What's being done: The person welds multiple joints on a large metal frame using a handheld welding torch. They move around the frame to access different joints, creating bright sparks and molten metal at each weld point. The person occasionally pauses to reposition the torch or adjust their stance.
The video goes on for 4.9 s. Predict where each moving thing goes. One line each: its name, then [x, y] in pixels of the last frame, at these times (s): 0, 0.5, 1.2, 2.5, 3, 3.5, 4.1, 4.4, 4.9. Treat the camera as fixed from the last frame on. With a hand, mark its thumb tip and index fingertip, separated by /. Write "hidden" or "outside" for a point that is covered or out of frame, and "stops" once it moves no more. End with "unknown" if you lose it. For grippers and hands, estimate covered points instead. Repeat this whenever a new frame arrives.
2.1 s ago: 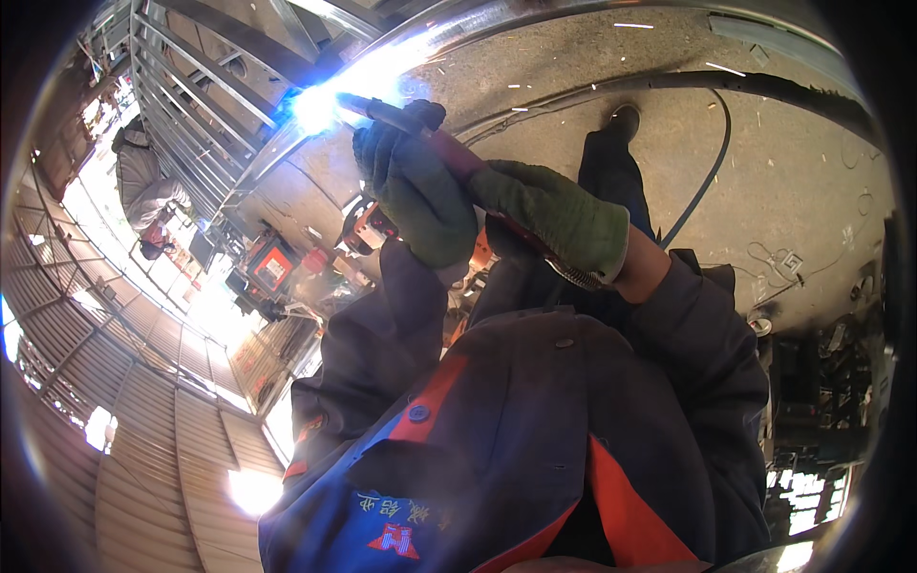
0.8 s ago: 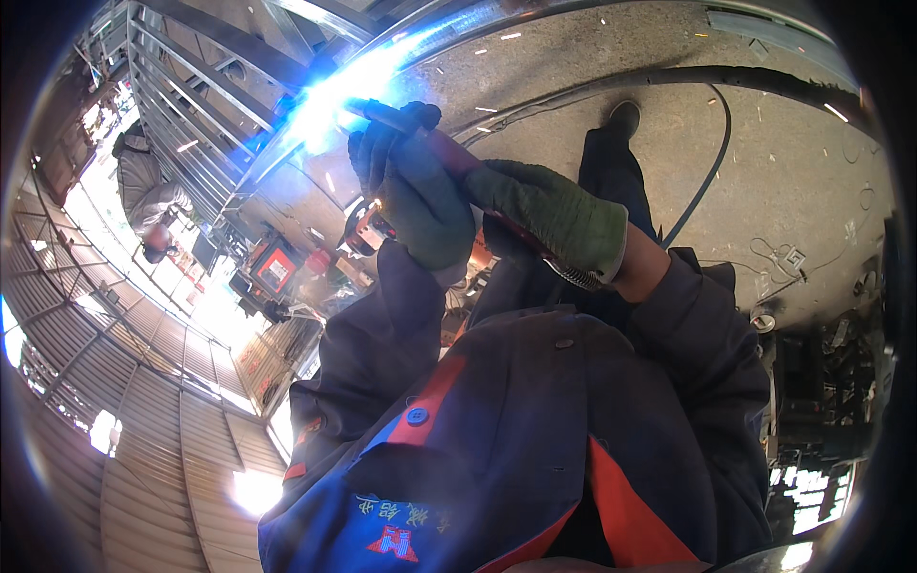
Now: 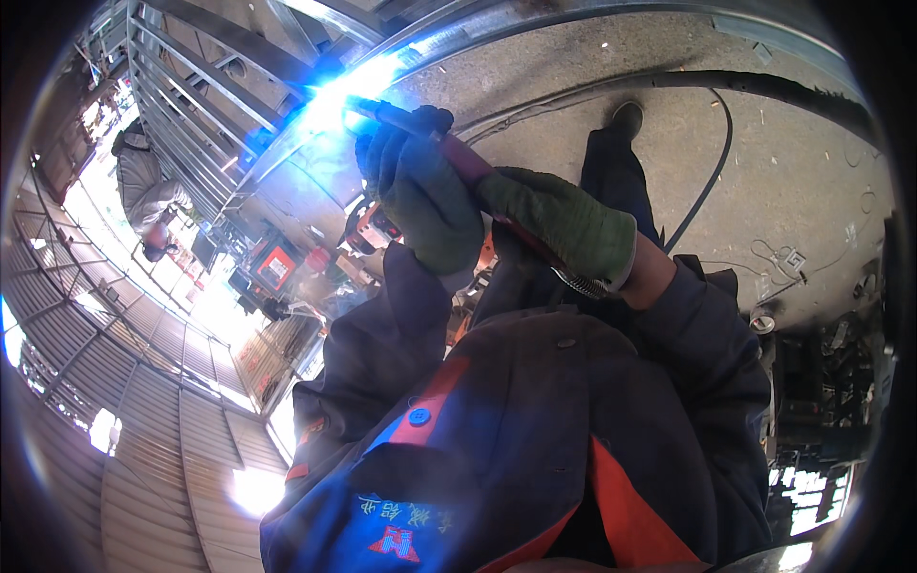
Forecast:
red-handled welding torch: [461, 156] [463, 157] [459, 153] [461, 154] [463, 153] [692, 316] hidden hidden hidden
left hand: [425, 147]/[431, 121] [424, 144]/[437, 124] [428, 150]/[442, 130] [430, 147]/[445, 133] [439, 147]/[451, 129] [467, 127]/[473, 150] [491, 119]/[494, 129] [490, 112]/[491, 129] [503, 111]/[502, 133]
right hand: [492, 230]/[464, 195] [496, 241]/[459, 190] [496, 234]/[459, 178] [486, 194]/[476, 206] [495, 188]/[477, 206] [652, 376]/[665, 283] unknown

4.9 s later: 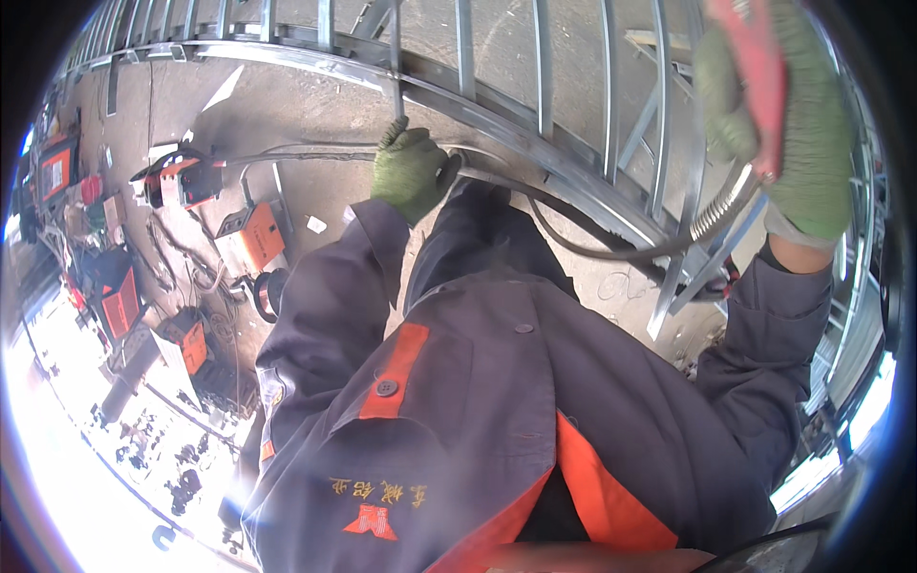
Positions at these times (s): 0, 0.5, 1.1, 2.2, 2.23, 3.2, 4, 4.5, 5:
red-handled welding torch: [757, 50] [522, 72] [518, 73] [510, 83] [510, 83] [506, 87] stops
left hand: [454, 161]/[439, 169] [495, 82]/[494, 76] [495, 71]/[487, 75] [490, 73]/[472, 73] [489, 73]/[472, 73] [488, 85]/[473, 81] stops
right hand: [774, 33]/[704, 17] [543, 60]/[543, 99] [544, 59]/[545, 107] [535, 81]/[539, 121] [536, 80]/[539, 119] [543, 75]/[530, 109] [553, 81]/[526, 112] [557, 85]/[528, 115] [540, 80]/[519, 114]

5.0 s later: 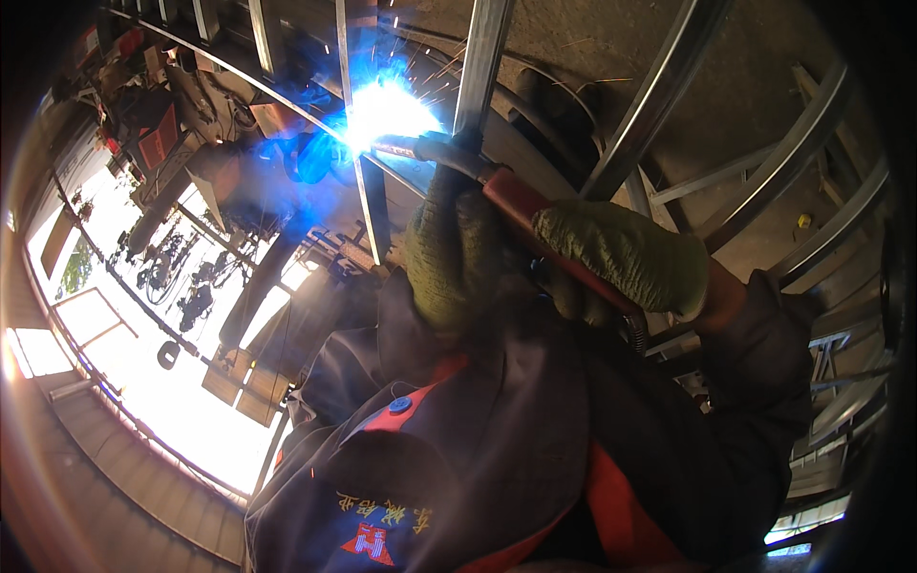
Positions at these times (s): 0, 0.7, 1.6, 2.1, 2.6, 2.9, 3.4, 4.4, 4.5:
left hand: [472, 197]/[472, 153] [472, 205]/[464, 149] [475, 203]/[469, 156] [474, 201]/[458, 137] [475, 200]/[468, 141] stops
right hand: [565, 223]/[520, 233] [570, 220]/[523, 229] [564, 216]/[514, 223] [563, 210]/[517, 232] [561, 223]/[517, 228] [549, 220]/[518, 240] [590, 231]/[528, 225] [560, 225]/[515, 218] [557, 226]/[516, 223]

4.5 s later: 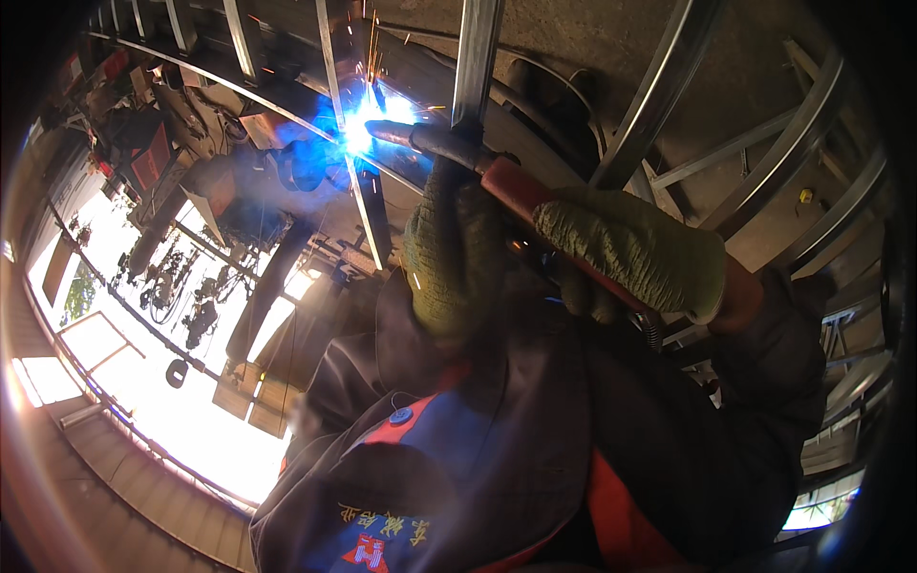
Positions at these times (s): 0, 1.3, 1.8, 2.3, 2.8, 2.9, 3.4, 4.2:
right hand: [564, 222]/[519, 220] [548, 204]/[511, 226] [569, 214]/[516, 218] [611, 198]/[530, 219] [623, 174]/[555, 235] [620, 185]/[555, 231] [611, 194]/[538, 231] [584, 201]/[541, 266]

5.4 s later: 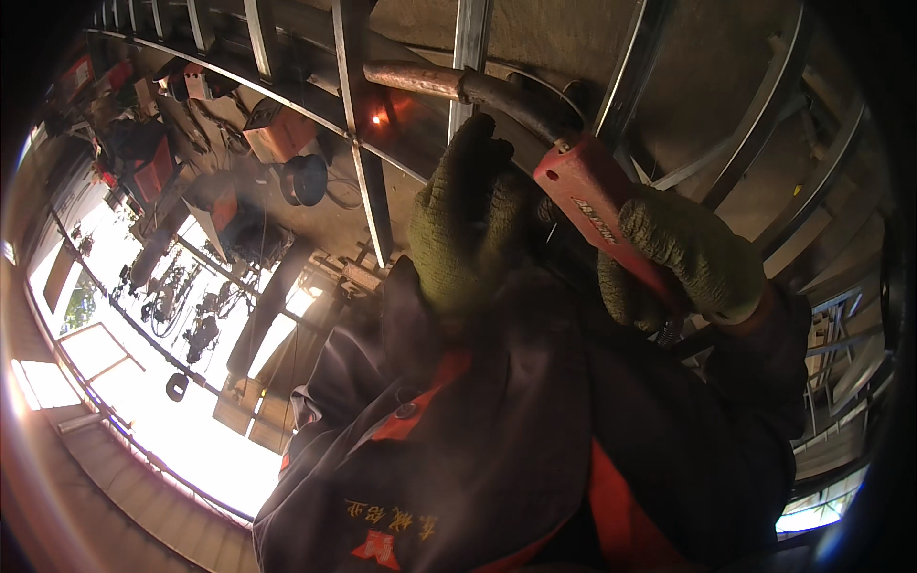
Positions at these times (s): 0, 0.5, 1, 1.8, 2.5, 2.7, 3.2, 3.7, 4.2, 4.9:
red-handled welding torch: [577, 172] [566, 191] [532, 278] [373, 258] [295, 239] [293, 229] [276, 163] [267, 159] [266, 162] [268, 153]
left hand: [509, 175]/[479, 120] [517, 180]/[504, 123] [458, 279]/[474, 241] [303, 246]/[304, 233] [267, 112]/[282, 96] [270, 101]/[287, 84] [276, 165]/[303, 158] [281, 159]/[308, 146] [276, 168]/[294, 135] [282, 153]/[305, 127]
right hand: [686, 210]/[590, 224] [586, 243]/[556, 224] [508, 315]/[524, 257] [355, 283]/[389, 248] [277, 251]/[313, 233] [274, 243]/[310, 223] [258, 188]/[275, 143] [250, 187]/[249, 125] [263, 197]/[233, 133] [260, 191]/[239, 126]

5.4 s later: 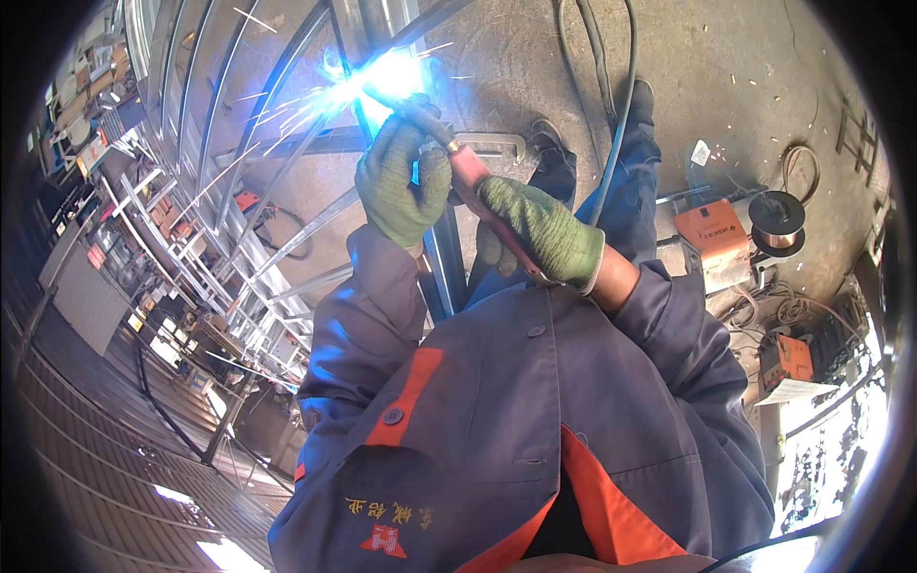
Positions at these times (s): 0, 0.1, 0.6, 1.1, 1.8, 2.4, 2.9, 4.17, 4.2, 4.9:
right hand: [482, 181]/[462, 208] [487, 178]/[463, 210] [477, 184]/[460, 213] [471, 216]/[459, 217] [474, 212]/[457, 218] [488, 199]/[459, 210] [488, 192]/[458, 214] [472, 212]/[452, 210] [472, 210]/[452, 210] [478, 194]/[448, 190]

